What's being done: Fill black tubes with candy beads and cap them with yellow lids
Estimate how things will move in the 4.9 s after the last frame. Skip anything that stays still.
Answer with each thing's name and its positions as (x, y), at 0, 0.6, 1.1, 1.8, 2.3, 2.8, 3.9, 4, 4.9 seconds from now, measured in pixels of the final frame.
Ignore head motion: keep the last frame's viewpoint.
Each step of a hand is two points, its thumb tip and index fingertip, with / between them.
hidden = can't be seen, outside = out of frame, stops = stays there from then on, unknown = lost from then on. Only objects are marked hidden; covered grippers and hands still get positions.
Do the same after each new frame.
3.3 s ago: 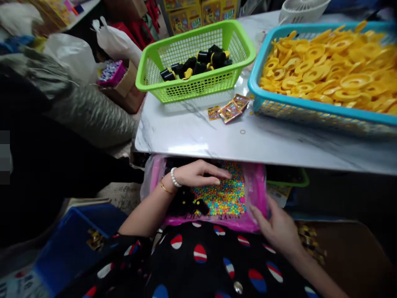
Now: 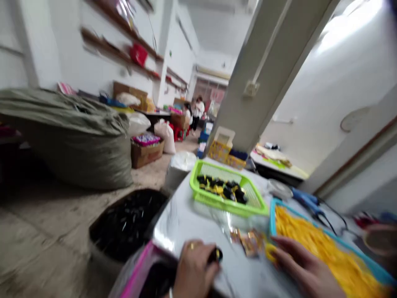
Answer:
black plastic tube: (215, 255) (216, 253) (217, 254) (218, 255) (217, 251) (217, 253) (235, 192) hidden hidden
yellow plastic lid: (270, 252) (221, 252) (221, 254) (223, 252) (220, 248) (220, 250) (235, 196) hidden hidden
left hand: (216, 257)/(218, 243) (223, 262)/(221, 250) (219, 259)/(219, 254) (225, 260)/(223, 248) (226, 259)/(223, 243) (224, 261)/(222, 246) (208, 242)/(209, 229) (203, 234)/(206, 226) (217, 260)/(218, 245)
right hand: (266, 258)/(262, 247) (225, 244)/(226, 247) (223, 243)/(222, 251) (230, 243)/(226, 247) (218, 248)/(225, 251) (218, 253)/(222, 252) (242, 203)/(239, 197) (227, 262)/(225, 259) outside

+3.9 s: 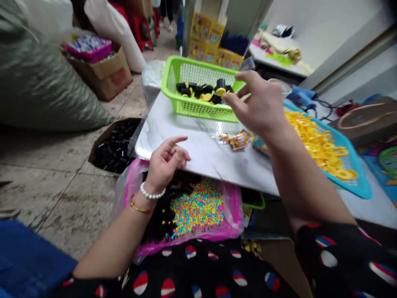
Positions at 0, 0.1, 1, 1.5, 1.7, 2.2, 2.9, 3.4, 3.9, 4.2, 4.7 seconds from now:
black plastic tube: hidden hidden hidden (212, 188) (210, 164) (204, 157) (206, 179) (199, 196) (207, 168) (198, 149) (199, 153)
left hand: (187, 150)/(189, 138) (180, 143)/(186, 137) (199, 162)/(200, 150) (215, 201)/(218, 178) (211, 171)/(214, 158) (206, 162)/(206, 153) (205, 183)/(210, 174) (195, 199)/(201, 195) (205, 175)/(211, 160) (200, 153)/(200, 143) (204, 160)/(200, 149)
right hand: (230, 97)/(227, 94) (208, 161)/(207, 159) (203, 201)/(201, 202) (209, 198)/(207, 189) (235, 172)/(233, 158) (269, 128)/(273, 130) (205, 210)/(199, 210) (210, 198)/(204, 189) (291, 140)/(290, 140) (274, 123)/(276, 123) (285, 122)/(284, 118)

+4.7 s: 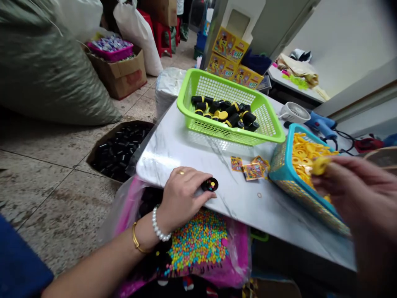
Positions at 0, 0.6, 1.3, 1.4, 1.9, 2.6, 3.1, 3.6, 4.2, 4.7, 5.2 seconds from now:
black plastic tube: (210, 185) (206, 186) (206, 189) (211, 193) (208, 188) (207, 186) (248, 141) hidden hidden hidden hidden
yellow plastic lid: (321, 166) (213, 184) (211, 186) (213, 185) (213, 185) (213, 182) (253, 134) hidden hidden hidden hidden
yellow plastic lid: hidden hidden hidden hidden hidden hidden hidden hidden hidden (247, 289) (220, 248)
left hand: (216, 194)/(212, 179) (219, 197)/(212, 170) (221, 196)/(219, 179) (214, 181)/(220, 179) (214, 193)/(217, 179) (206, 195)/(216, 177) (211, 195)/(212, 170) (209, 196)/(220, 192) (196, 229)/(196, 229) (194, 232)/(202, 228) (214, 240)/(211, 215)
right hand: (320, 165)/(317, 158) (216, 182)/(218, 185) (211, 182)/(218, 185) (212, 180)/(218, 184) (229, 181)/(222, 179) (211, 188)/(216, 179) (246, 140)/(250, 134) (332, 151)/(325, 157) (298, 163)/(298, 165) (220, 240)/(217, 241) (208, 231)/(207, 218)

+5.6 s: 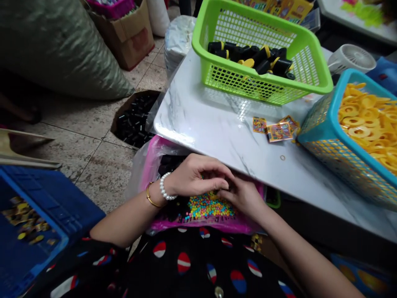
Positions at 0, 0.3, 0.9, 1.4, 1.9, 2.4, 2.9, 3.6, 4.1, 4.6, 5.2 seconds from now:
black plastic tube: hidden hidden (215, 177) (226, 157) (227, 147) (225, 148) (225, 148) (225, 150) (224, 148) (231, 146) hidden
yellow plastic lid: (214, 195) (214, 195) (214, 195) (225, 205) (239, 192) (224, 137) (220, 132) (229, 136) (241, 139) (263, 140) hidden
left hand: (229, 186)/(233, 181) (225, 176)/(228, 178) (229, 189)/(232, 177) (227, 164)/(230, 152) (229, 155)/(231, 136) (230, 155)/(235, 143) (238, 144)/(237, 144) (235, 155)/(239, 146) (220, 154)/(232, 148) (229, 153)/(232, 136) (212, 173)/(204, 180)
right hand: (221, 190)/(221, 177) (227, 196)/(212, 193) (222, 193)/(218, 183) (221, 202)/(220, 202) (238, 195)/(239, 195) (233, 145)/(237, 146) (233, 142)/(234, 145) (239, 145)/(238, 143) (226, 153)/(227, 139) (240, 143)/(248, 135) (356, 128)/(349, 123)

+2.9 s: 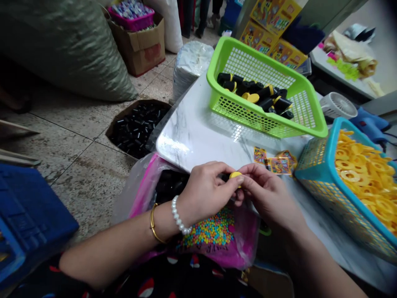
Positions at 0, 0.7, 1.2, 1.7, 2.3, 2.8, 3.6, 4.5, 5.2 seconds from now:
yellow plastic lid: (236, 177) (246, 186) (258, 187) (281, 192) hidden hidden hidden hidden hidden
black plastic tube: hidden hidden hidden hidden hidden hidden (247, 219) (235, 178) (236, 179)
left hand: (244, 178)/(241, 176) (239, 187)/(244, 179) (223, 183)/(236, 179) (232, 184)/(238, 167) (213, 203)/(203, 209) (227, 217)/(231, 211) (250, 234)/(266, 216) (238, 188)/(241, 170) (237, 187)/(241, 173)
right hand: (239, 174)/(238, 175) (245, 179)/(243, 175) (230, 185)/(233, 169) (246, 176)/(254, 169) (360, 183)/(355, 178) (218, 196)/(214, 176) (241, 229)/(247, 214) (318, 161)/(318, 161) (242, 194)/(248, 193)

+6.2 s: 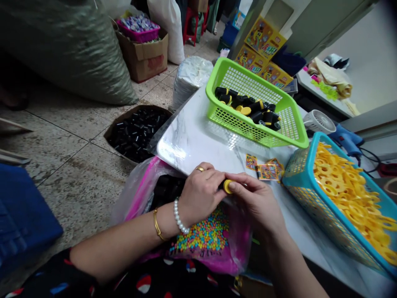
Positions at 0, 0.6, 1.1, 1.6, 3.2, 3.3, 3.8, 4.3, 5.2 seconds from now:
black plastic tube: (223, 185) (220, 184) (221, 185) (211, 182) (248, 93) stops
yellow plastic lid: (228, 186) (226, 182) (227, 182) (217, 182) (254, 93) stops
black plastic tube: hidden hidden hidden hidden hidden hidden hidden (211, 213) (248, 192)
yellow plastic lid: hidden hidden hidden hidden hidden (265, 190) hidden hidden (261, 211)
left hand: (231, 188)/(229, 182) (232, 191)/(234, 176) (230, 189)/(231, 181) (230, 188)/(233, 180) (213, 212)/(215, 213) (220, 210)/(223, 210) (233, 191)/(235, 192) (247, 191)/(247, 190) (246, 200)/(254, 187)
right hand: (229, 183)/(227, 175) (232, 177)/(234, 181) (226, 184)/(230, 182) (232, 182)/(236, 183) unknown

